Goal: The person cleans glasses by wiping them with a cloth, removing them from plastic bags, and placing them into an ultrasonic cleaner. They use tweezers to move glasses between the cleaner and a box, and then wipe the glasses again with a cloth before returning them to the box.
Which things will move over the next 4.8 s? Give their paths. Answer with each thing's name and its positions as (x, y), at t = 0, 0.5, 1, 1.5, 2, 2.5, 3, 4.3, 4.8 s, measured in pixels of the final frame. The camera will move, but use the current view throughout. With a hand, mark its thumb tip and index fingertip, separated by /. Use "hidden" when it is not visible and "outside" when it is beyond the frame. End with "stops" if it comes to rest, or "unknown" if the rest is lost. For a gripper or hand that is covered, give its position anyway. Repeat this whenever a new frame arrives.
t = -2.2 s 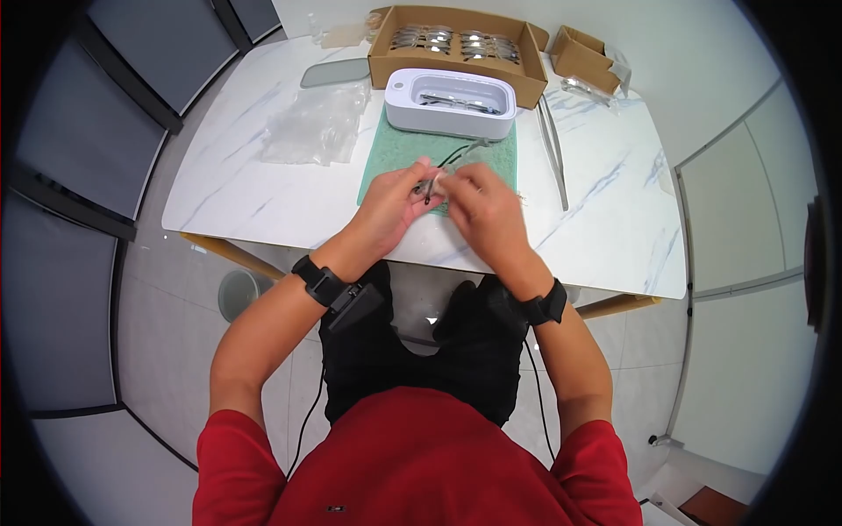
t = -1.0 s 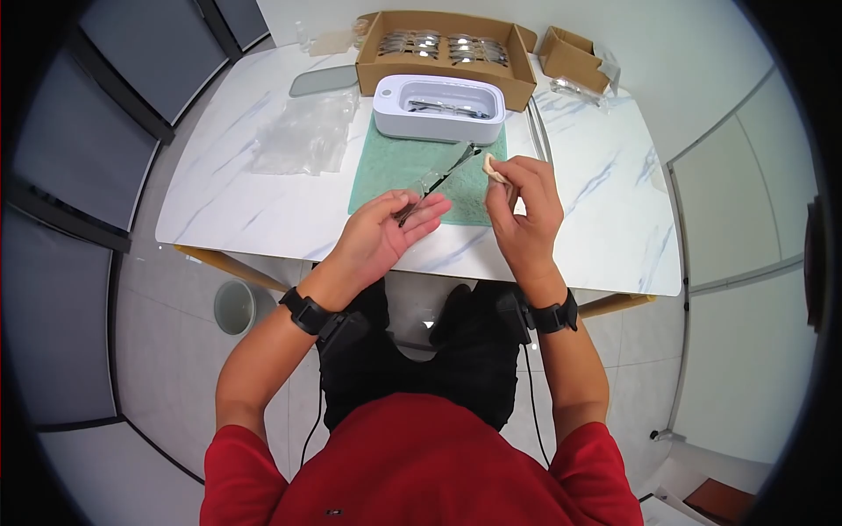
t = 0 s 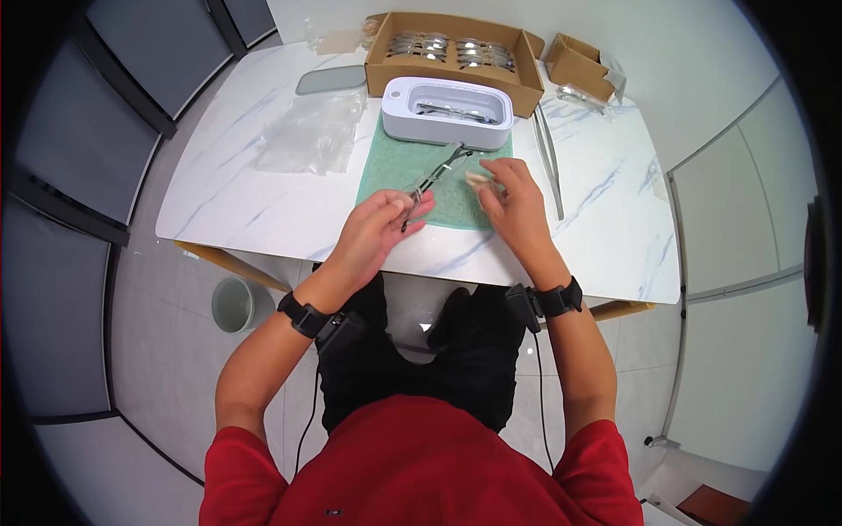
black-armed eyeglasses: (438, 175) (421, 205) (411, 202) (410, 201) (415, 182) (428, 177) (436, 177) (429, 186) (422, 189)
left hand: (402, 201)/(412, 205) (383, 215)/(391, 208) (368, 206)/(381, 198) (375, 210)/(381, 205) (387, 207)/(401, 208) (399, 207)/(416, 207) (412, 209)/(424, 218) (410, 216)/(413, 215) (406, 215)/(412, 215)
right hand: (483, 186)/(484, 166) (455, 192)/(447, 186) (451, 213)/(443, 205) (445, 215)/(440, 205) (434, 211)/(429, 173) (431, 206)/(418, 185) (437, 196)/(426, 188) (433, 203)/(423, 198) (435, 205)/(422, 199)

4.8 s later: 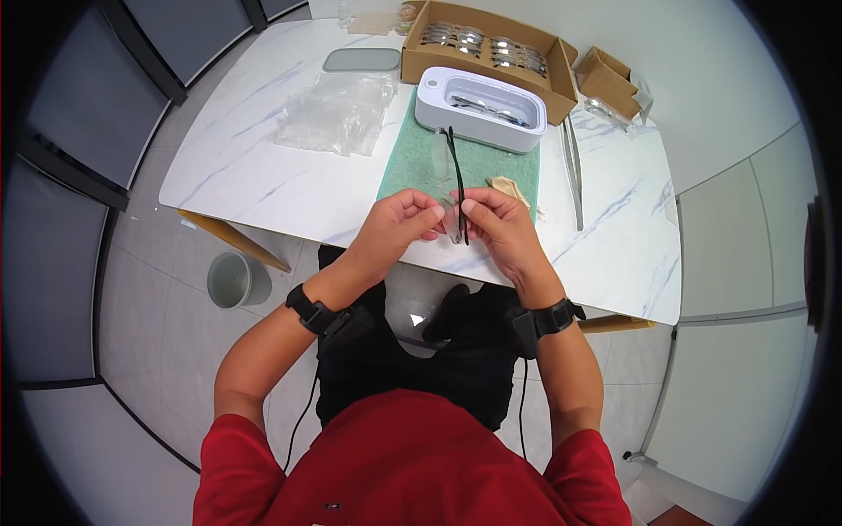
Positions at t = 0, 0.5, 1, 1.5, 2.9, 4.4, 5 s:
black-armed eyeglasses: (454, 185) (452, 186) (452, 187) (454, 193) (434, 204) (433, 191) (436, 196)
left hand: (436, 210)/(440, 211) (432, 207)/(438, 210) (431, 206)/(437, 212) (429, 206)/(434, 211) (415, 204)/(438, 199) (424, 188)/(430, 194) (440, 202)/(443, 207)
right hand: (465, 204)/(453, 195) (467, 203)/(453, 196) (466, 205)/(453, 198) (464, 204)/(453, 199) (457, 212)/(444, 216) (466, 220)/(457, 206) (466, 223)/(458, 214)

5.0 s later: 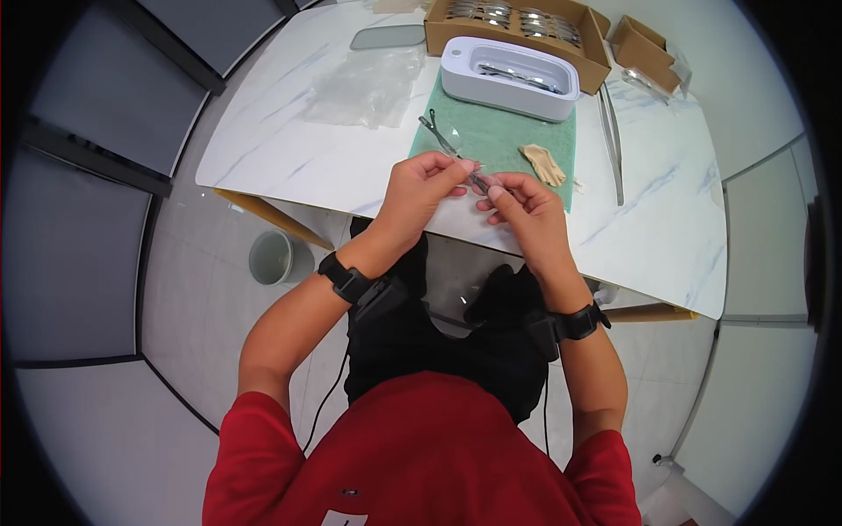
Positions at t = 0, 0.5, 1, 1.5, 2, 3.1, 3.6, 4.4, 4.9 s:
black-armed eyeglasses: (462, 160) (482, 154) (476, 163) (422, 165) (418, 179) (440, 205) (471, 231) (506, 226) (503, 222)
clear plastic bag: hidden hidden hidden (372, 144) (397, 161) (443, 205) (473, 229) (506, 226) (503, 222)
left hand: (465, 165)/(470, 172) (385, 112)/(367, 108) (370, 110)/(362, 115) (374, 148)/(367, 149) (409, 189)/(401, 187) (412, 195)/(395, 169) (434, 230)/(445, 218) (474, 253)/(472, 240) (470, 241)/(469, 228)
right hand: (494, 188)/(486, 179) (513, 189)/(506, 179) (506, 196)/(503, 184) (455, 197)/(458, 186) (447, 201)/(441, 199) (479, 202)/(479, 200) (515, 197)/(504, 191) (561, 202)/(560, 192) (555, 220)/(547, 205)

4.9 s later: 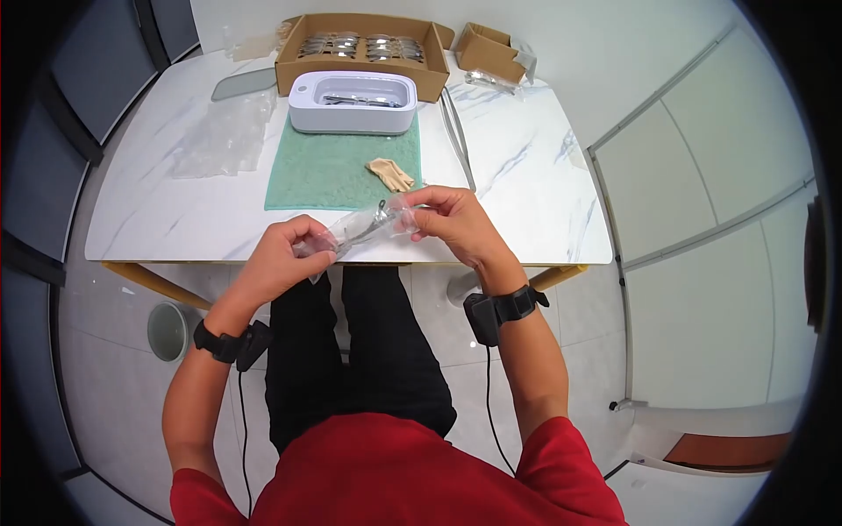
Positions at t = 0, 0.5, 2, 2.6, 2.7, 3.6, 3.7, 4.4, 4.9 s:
black-armed eyeglasses: (358, 231) (359, 225) (350, 215) (417, 189) (404, 175) (320, 178) (315, 166) (341, 133) (395, 198)
clear plastic bag: (358, 231) (359, 225) (348, 216) (290, 219) (299, 215) (290, 257) (295, 254) (307, 226) (302, 190)
left hand: (331, 256)/(329, 245) (336, 249)/(334, 236) (291, 208)/(305, 195) (234, 199)/(246, 187) (240, 197)/(252, 182) (319, 167)/(321, 170) (306, 157)/(310, 163) (257, 145)/(265, 149) (241, 150)/(247, 162)
right hand: (405, 217)/(395, 206) (404, 217)/(395, 207) (398, 214)/(398, 210) (457, 187)/(451, 190) (450, 168)/(445, 169) (302, 139)/(302, 129) (311, 135)/(315, 114) (372, 164)/(368, 155) (424, 237)/(423, 217)

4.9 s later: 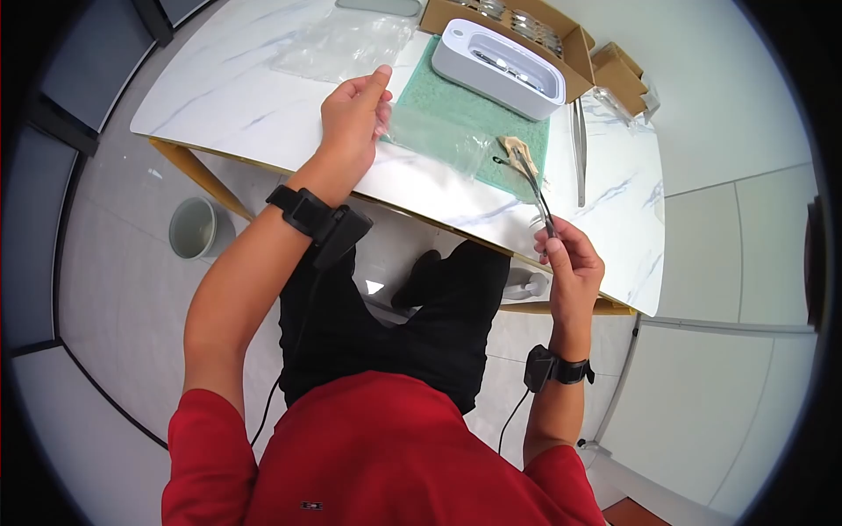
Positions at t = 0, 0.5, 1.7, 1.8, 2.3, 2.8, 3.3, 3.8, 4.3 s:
black-armed eyeglasses: (533, 188) (501, 198) (475, 154) (465, 150) (456, 149) (451, 145) (447, 147) (628, 156) (685, 137)
clear plastic bag: (438, 138) (441, 153) (436, 132) (441, 133) (446, 142) (443, 143) (447, 148) (628, 159) (683, 137)
left hand: (387, 67)/(383, 83) (396, 74)/(393, 89) (455, 132)/(464, 124) (470, 144)/(477, 134) (479, 164)/(488, 157) (498, 184)/(512, 174) (500, 184)/(507, 164) (472, 174)/(484, 140) (460, 196)/(470, 152)
right hand: (548, 238)/(551, 218) (527, 241)/(527, 220) (504, 196)/(505, 180) (498, 196)/(499, 180) (493, 204)/(497, 195) (501, 195)/(509, 179) (517, 188)/(516, 183) (665, 173)/(662, 172) (704, 138)/(699, 139)

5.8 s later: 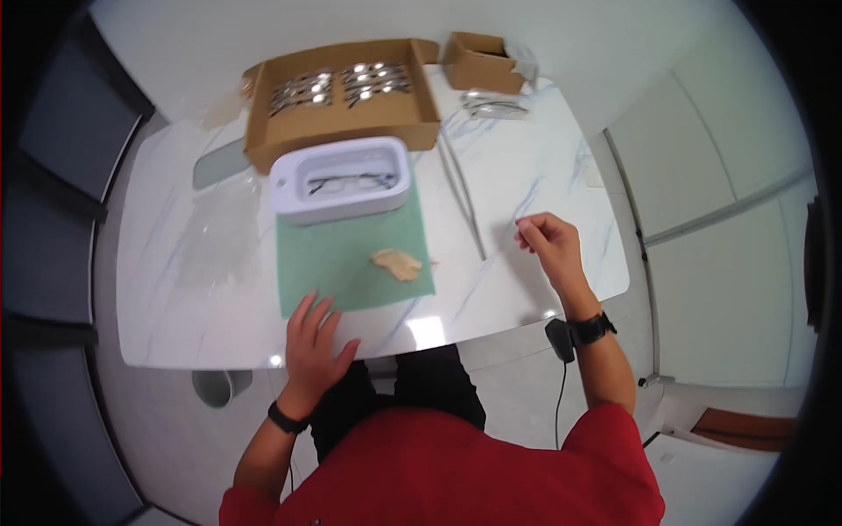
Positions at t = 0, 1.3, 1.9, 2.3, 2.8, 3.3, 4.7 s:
long metal tweezers: (462, 192) (459, 174) (513, 144) (431, 183) (431, 168) (441, 195) (422, 84)
dark thin-framed eyeglasses: (350, 183) (350, 183) (350, 183) (350, 183) (346, 169) (324, 184) (339, 245)
left hand: (354, 338)/(337, 313) (241, 304)/(222, 285) (239, 310)/(218, 293) stops
right hand: (530, 222)/(523, 225) (464, 214)/(480, 191) (520, 210)/(525, 192) (479, 203)/(462, 184) (480, 191)/(458, 174) (501, 230)/(476, 206) (447, 89)/(447, 85)

